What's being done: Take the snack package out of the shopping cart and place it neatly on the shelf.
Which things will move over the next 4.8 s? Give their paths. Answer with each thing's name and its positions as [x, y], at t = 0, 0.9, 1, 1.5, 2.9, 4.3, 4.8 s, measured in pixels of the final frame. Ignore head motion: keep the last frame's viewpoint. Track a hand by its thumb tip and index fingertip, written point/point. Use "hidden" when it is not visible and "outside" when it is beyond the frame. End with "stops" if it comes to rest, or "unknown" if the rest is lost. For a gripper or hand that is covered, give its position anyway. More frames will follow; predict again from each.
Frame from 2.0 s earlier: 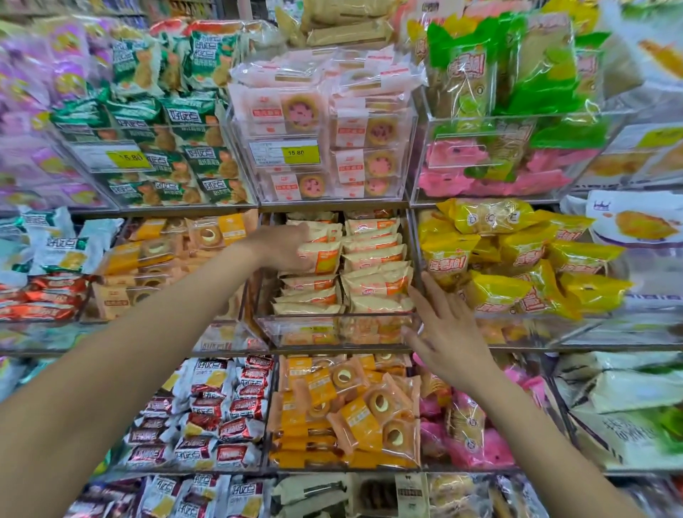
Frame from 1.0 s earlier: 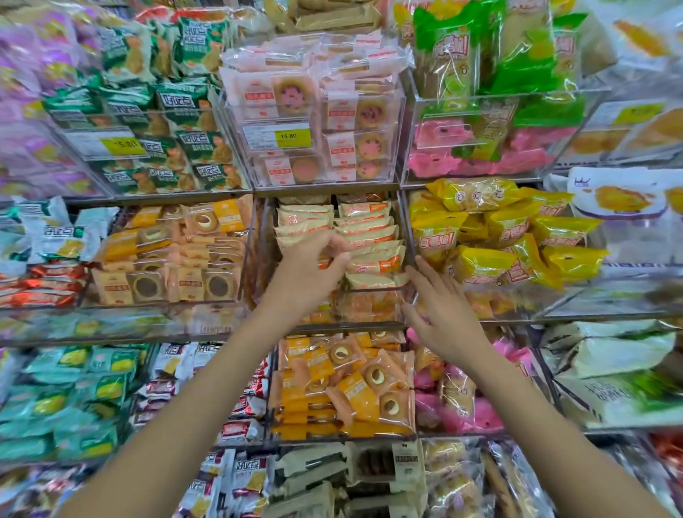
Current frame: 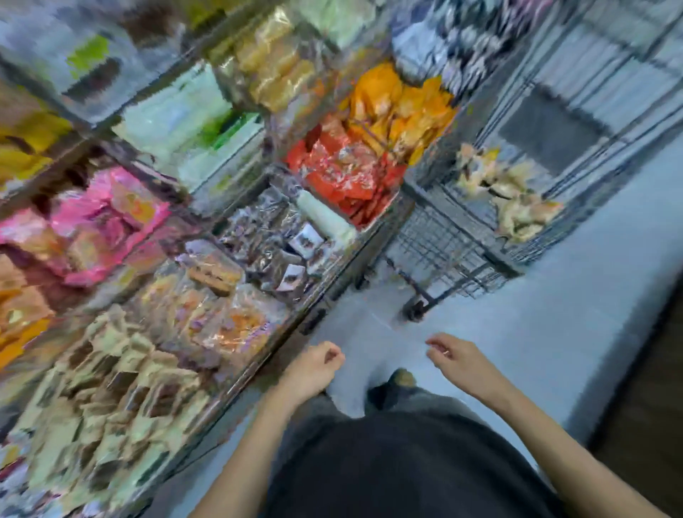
beige and orange snack packet: hidden [485, 162] [485, 162] [472, 185] [505, 225] [520, 210] [518, 202]
beige and orange snack packet: hidden [512, 208] [512, 208] [512, 208] [511, 222] [498, 185] [505, 197]
left hand: [341, 357]/[342, 358] [478, 178]/[477, 185] [477, 175]/[473, 182] [460, 185]/[462, 177] [500, 208]/[525, 210] [499, 187]/[516, 186] [512, 187]/[509, 186]
right hand: [429, 351]/[424, 346] [510, 201]/[502, 201] [503, 204]/[496, 205] [487, 224]/[482, 219] [507, 231]/[509, 225] [526, 209]/[519, 205] [518, 188]/[507, 195]

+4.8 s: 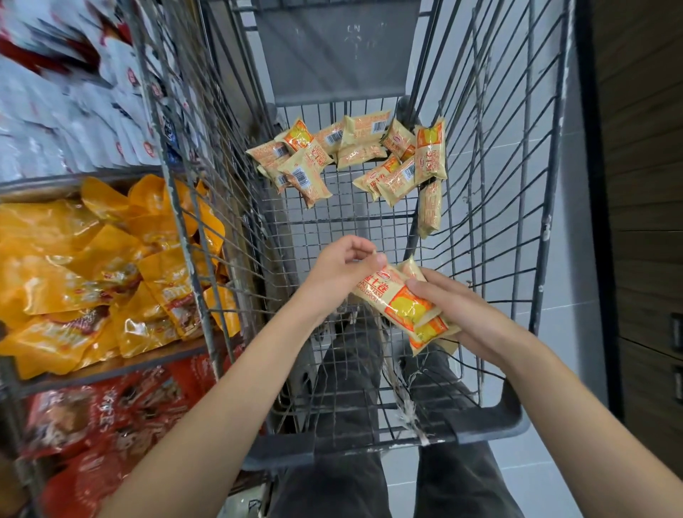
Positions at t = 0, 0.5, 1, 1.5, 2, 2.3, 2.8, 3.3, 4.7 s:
beige and orange snack packet: [429, 328] [412, 349] hidden hidden hidden hidden outside outside outside
beige and orange snack packet: [395, 297] [415, 311] [423, 288] [413, 297] [424, 327] [485, 427] outside hidden hidden
beige and orange snack packet: [376, 175] [376, 175] [386, 169] [383, 186] [352, 250] [360, 354] outside outside outside
left hand: [386, 257]/[379, 250] [401, 247]/[408, 248] [371, 169]/[370, 166] [381, 190]/[361, 190] [350, 262]/[343, 257] [357, 381]/[351, 373] outside outside outside
right hand: [403, 281]/[390, 273] [383, 311]/[380, 288] [401, 278]/[409, 265] [390, 283]/[394, 269] [395, 316]/[400, 296] [445, 417]/[444, 394] outside outside unknown

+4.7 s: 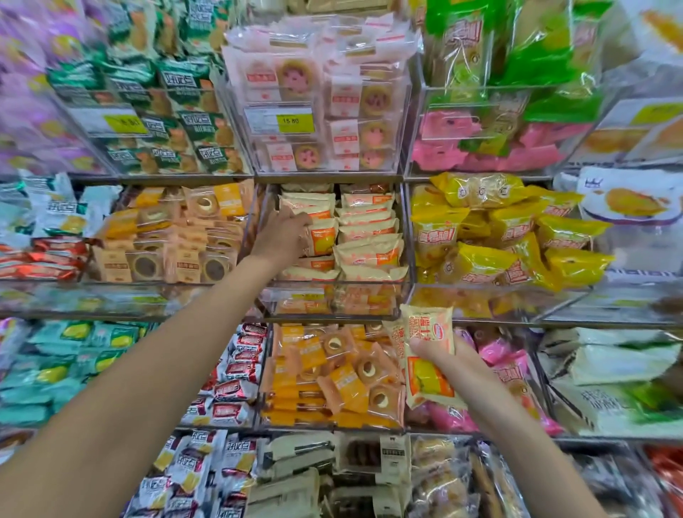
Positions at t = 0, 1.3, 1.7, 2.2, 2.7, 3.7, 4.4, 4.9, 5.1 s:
beige and orange snack packet: [429, 355] [396, 359] [381, 358] [306, 237] [302, 259] [307, 263] [298, 276] hidden hidden
left hand: [303, 236]/[308, 219] [359, 324]/[370, 340] [389, 385]/[373, 343] [300, 252]/[295, 209] [305, 273]/[312, 237] [326, 251]/[319, 218] [378, 333]/[388, 316] outside outside
right hand: [404, 338]/[405, 329] [390, 356]/[408, 322] [374, 366]/[381, 322] [388, 294]/[399, 250] [386, 302]/[395, 255] [386, 306]/[395, 257] [417, 369]/[420, 324] outside outside

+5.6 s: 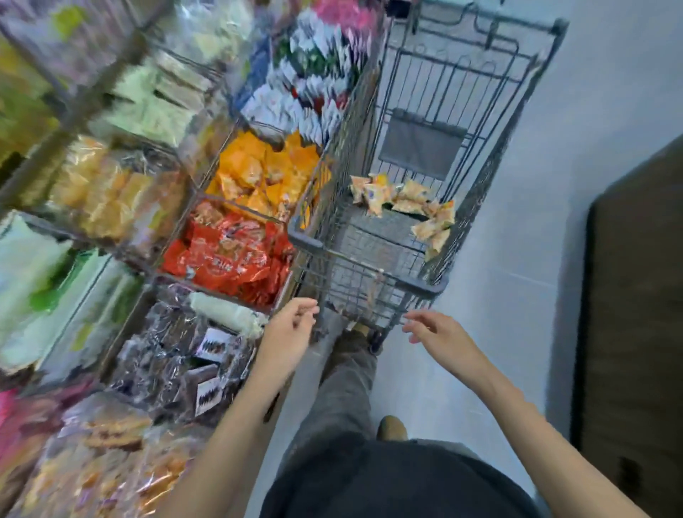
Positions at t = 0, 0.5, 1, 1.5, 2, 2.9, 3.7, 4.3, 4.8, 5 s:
beige and orange snack packet: [375, 198] [375, 198] [375, 198] [384, 195] [411, 220] [415, 242] [419, 235] [420, 206] [434, 212] hidden
beige and orange snack packet: [426, 229] [426, 229] [426, 229] [426, 229] [426, 229] [425, 228] [405, 221] [399, 225] [421, 235] [416, 249]
left hand: [308, 313]/[319, 305] [369, 208]/[369, 212] [370, 210]/[363, 209] [389, 203]/[381, 199] [406, 233]/[403, 211] [420, 222]/[416, 219] [403, 215]/[402, 208] [396, 210]/[404, 222] [392, 213]/[393, 226] [424, 216]/[424, 222]
right hand: [409, 325]/[402, 320] [400, 213]/[396, 215] [399, 241]/[396, 241] [405, 223]/[399, 222] [414, 218]/[411, 220] [421, 245]/[424, 243] [424, 239]/[427, 236] [427, 196]/[420, 208] [420, 213]/[427, 214] [414, 226]/[422, 228]

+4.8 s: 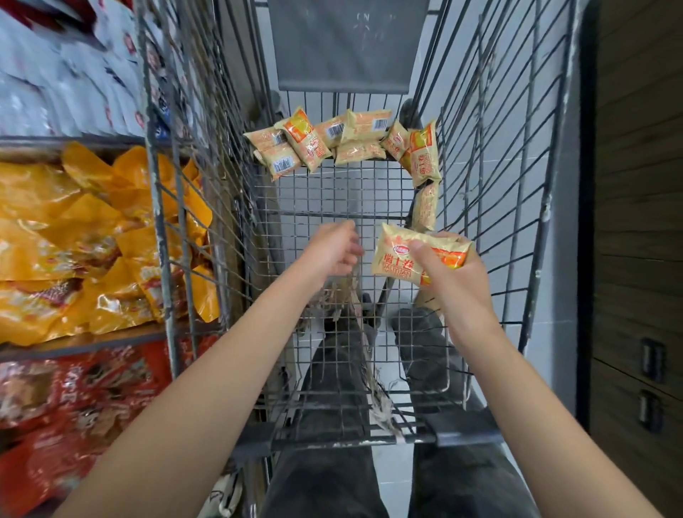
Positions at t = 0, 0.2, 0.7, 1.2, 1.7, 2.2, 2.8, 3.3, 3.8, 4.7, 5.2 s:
beige and orange snack packet: [419, 257] [421, 286] [417, 301] [436, 318] outside outside hidden hidden hidden hidden hidden
beige and orange snack packet: [426, 206] [426, 206] [426, 208] [395, 231] outside outside hidden hidden hidden hidden hidden
left hand: [353, 224]/[361, 240] [406, 200]/[404, 202] [435, 210]/[415, 204] [381, 208]/[395, 228] outside outside unknown
right hand: [414, 240]/[427, 233] [411, 268]/[426, 265] [411, 280]/[422, 284] [424, 296]/[436, 289] outside/[534, 505] outside unknown

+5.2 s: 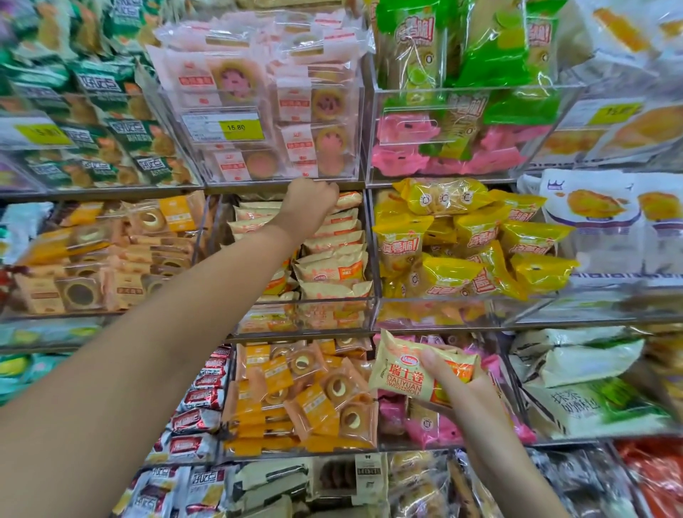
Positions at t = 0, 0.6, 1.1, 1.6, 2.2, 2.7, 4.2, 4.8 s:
beige and orange snack packet: hidden [396, 316] [327, 247] [338, 193] [338, 196] [342, 198] hidden hidden
beige and orange snack packet: [423, 370] [402, 349] [335, 284] [337, 217] [332, 213] [335, 215] [352, 242] hidden
left hand: [310, 197]/[318, 196] [404, 341]/[402, 301] [340, 287]/[336, 245] [336, 225]/[327, 189] [329, 221]/[332, 180] [344, 225]/[338, 196] [417, 453]/[439, 461] outside
right hand: [420, 360]/[416, 353] [404, 335]/[404, 305] [333, 234]/[332, 226] [363, 298]/[365, 282] [359, 300]/[362, 279] [359, 302]/[362, 279] [468, 446]/[452, 418] outside

